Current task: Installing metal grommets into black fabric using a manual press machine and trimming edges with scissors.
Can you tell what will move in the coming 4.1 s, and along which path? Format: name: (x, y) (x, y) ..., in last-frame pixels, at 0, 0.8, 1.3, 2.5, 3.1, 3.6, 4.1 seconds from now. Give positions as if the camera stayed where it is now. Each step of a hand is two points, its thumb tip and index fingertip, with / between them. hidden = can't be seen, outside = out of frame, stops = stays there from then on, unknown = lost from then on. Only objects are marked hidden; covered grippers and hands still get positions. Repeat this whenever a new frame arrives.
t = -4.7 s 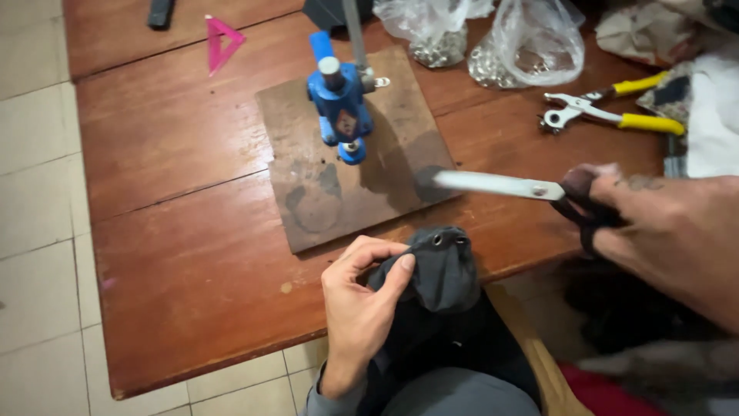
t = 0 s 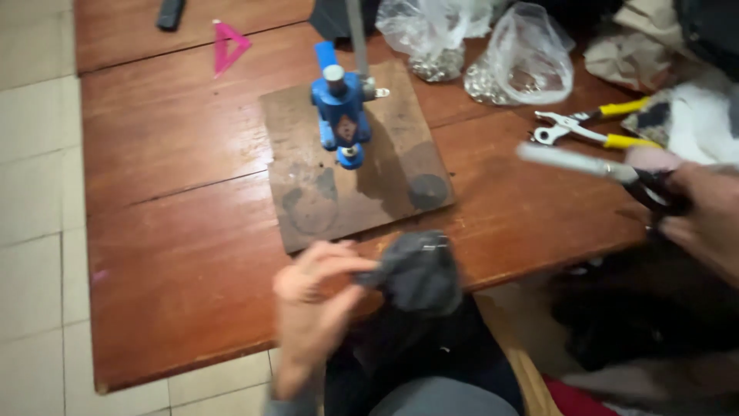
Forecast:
black fabric garment with grommets: (418, 275) (323, 298) (264, 305) (371, 380) (376, 375) (353, 318) (368, 267)
left hand: (361, 282)/(363, 263) (321, 297)/(303, 272) (12, 263)/(26, 244) (363, 408)/(365, 375) (371, 404)/(375, 374) (351, 323)/(351, 300) (363, 255)/(352, 217)

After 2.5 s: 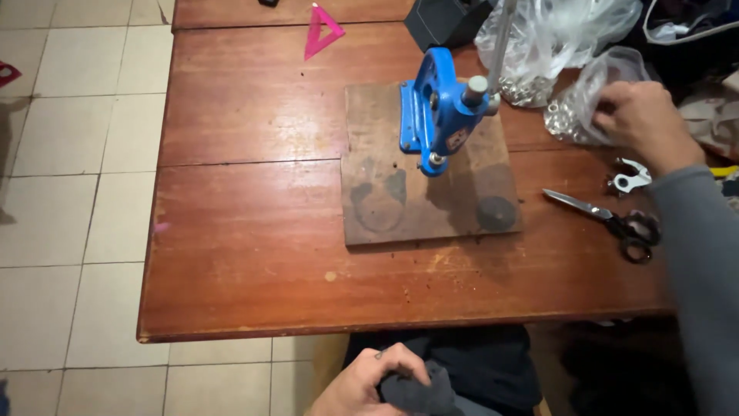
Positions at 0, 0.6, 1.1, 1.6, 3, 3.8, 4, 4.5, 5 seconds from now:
black fabric garment with grommets: (425, 387) (435, 383) (445, 322) (459, 275) (568, 360) (393, 269) (321, 265) (556, 411) (488, 339)
left hand: (414, 413)/(419, 380) (426, 412)/(435, 383) (439, 327)/(449, 304) (466, 262)/(461, 223) (551, 260)/(573, 235) unknown
right hand: (595, 114)/(597, 106) (459, 164)/(459, 148) (481, 289)/(460, 247) (496, 230)/(483, 215) (671, 287)/(650, 208) (483, 375)/(473, 295) (504, 406)/(505, 395) outside/(727, 319) (540, 307)/(527, 272)

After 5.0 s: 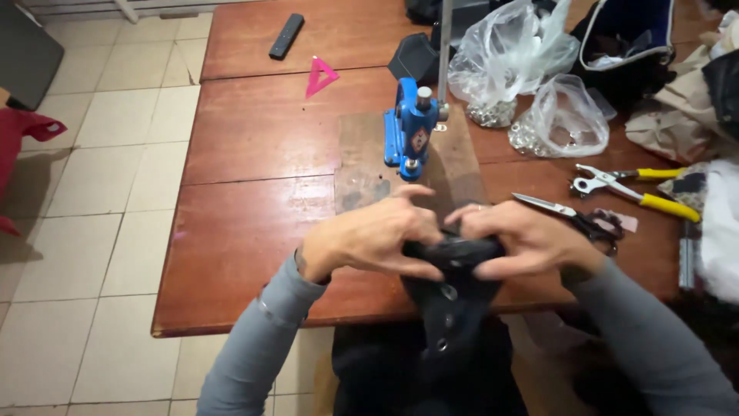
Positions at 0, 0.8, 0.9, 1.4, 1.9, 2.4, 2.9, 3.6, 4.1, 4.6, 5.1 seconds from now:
black fabric garment with grommets: (448, 303) (419, 243) (420, 245) (416, 244) (414, 243) (412, 242) (412, 239) (410, 239) (404, 231) (409, 230) (407, 225)
left hand: (432, 282)/(427, 258) (393, 175)/(393, 179) (393, 173)/(394, 177) (390, 158)/(391, 172) (389, 160)/(399, 166) (396, 153)/(404, 158) (395, 144)/(392, 146) (386, 180)/(384, 181) (372, 151)/(375, 159) (370, 120)/(371, 129) (380, 131)/(373, 129)
right hand: (490, 273)/(481, 248) (427, 175)/(443, 183) (428, 170)/(443, 182) (429, 154)/(419, 164) (427, 156)/(419, 166) (419, 148)/(408, 160) (414, 146)/(415, 134) (423, 182)/(427, 183) (442, 147)/(440, 157) (451, 116)/(450, 119) (443, 127)/(442, 118)

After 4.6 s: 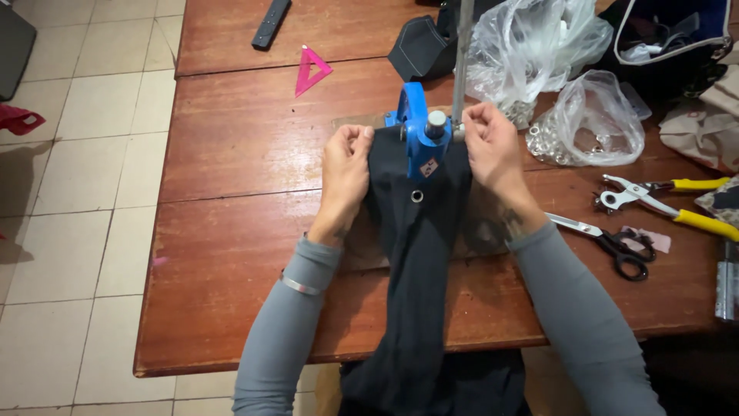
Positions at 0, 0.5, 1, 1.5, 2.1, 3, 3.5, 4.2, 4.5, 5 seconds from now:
black fabric garment with grommets: (418, 252) (416, 251) (413, 253) (415, 259) (411, 260) (426, 259) (428, 254) (424, 262) stops
left hand: (370, 129)/(371, 137) (382, 143)/(373, 141) (354, 182)/(353, 171) (390, 194)/(395, 184) (393, 214)/(382, 215) (376, 155)/(374, 165) (373, 133)/(369, 140) (381, 126)/(376, 135) (390, 129)/(380, 134) (387, 130)/(378, 136)
right hand: (464, 119)/(463, 121) (456, 136)/(454, 124) (486, 172)/(478, 159) (441, 196)/(435, 162) (456, 207)/(455, 210) (469, 160)/(466, 171) (461, 140)/(455, 145) (456, 193)/(451, 185) (453, 187)/(466, 188) (428, 198)/(437, 176)

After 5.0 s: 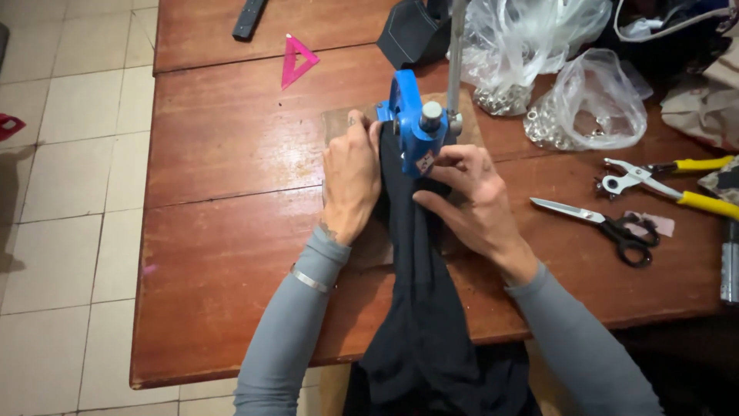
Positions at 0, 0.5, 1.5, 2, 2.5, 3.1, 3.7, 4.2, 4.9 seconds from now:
metal washer ring: hidden hidden hidden (463, 123) (477, 122) (477, 147) (478, 176) (468, 239) (414, 173)
left hand: (378, 122)/(368, 128) (395, 169)/(389, 150) (411, 186)/(404, 161) (410, 188)/(399, 162) (411, 188)/(399, 164) (411, 187)/(399, 164) stops
right hand: (423, 193)/(431, 170) (416, 186)/(421, 165) (450, 165)/(450, 152) (466, 120)/(477, 109) (476, 122)/(479, 123) (482, 125)/(484, 120) (491, 187)/(489, 172) (490, 248)/(477, 238) (421, 177)/(422, 167)

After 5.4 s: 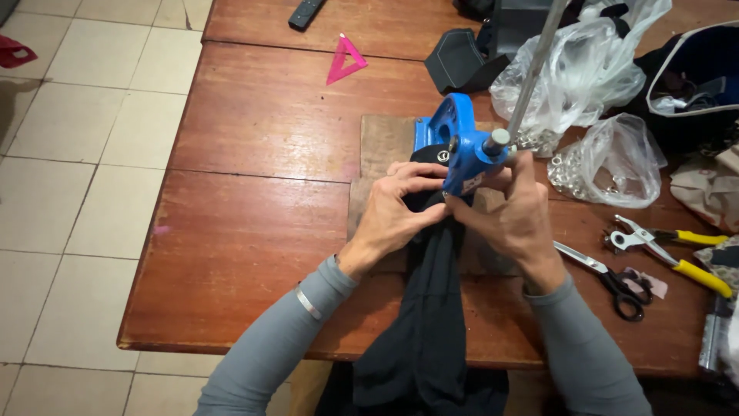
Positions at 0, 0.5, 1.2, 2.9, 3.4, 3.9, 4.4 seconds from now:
black fabric garment with grommets: (433, 287) (430, 281) (432, 289) (443, 289) (437, 289) (443, 296) (453, 318)
metal lever of the blue press: (537, 67) (537, 67) (582, 87) hidden (530, 56) stops
metal washer ring: (445, 196) (441, 196) (443, 196) (443, 196) (442, 205) (440, 224) (455, 277)
left hand: (443, 207)/(448, 184) (442, 209)/(445, 186) (445, 211)/(441, 193) (446, 209)/(442, 175) (443, 213)/(436, 167) (438, 235)/(442, 222) (434, 282)/(440, 265)
right hand: (452, 198)/(494, 160) (448, 203)/(485, 154) (663, 206)/(712, 153) unknown

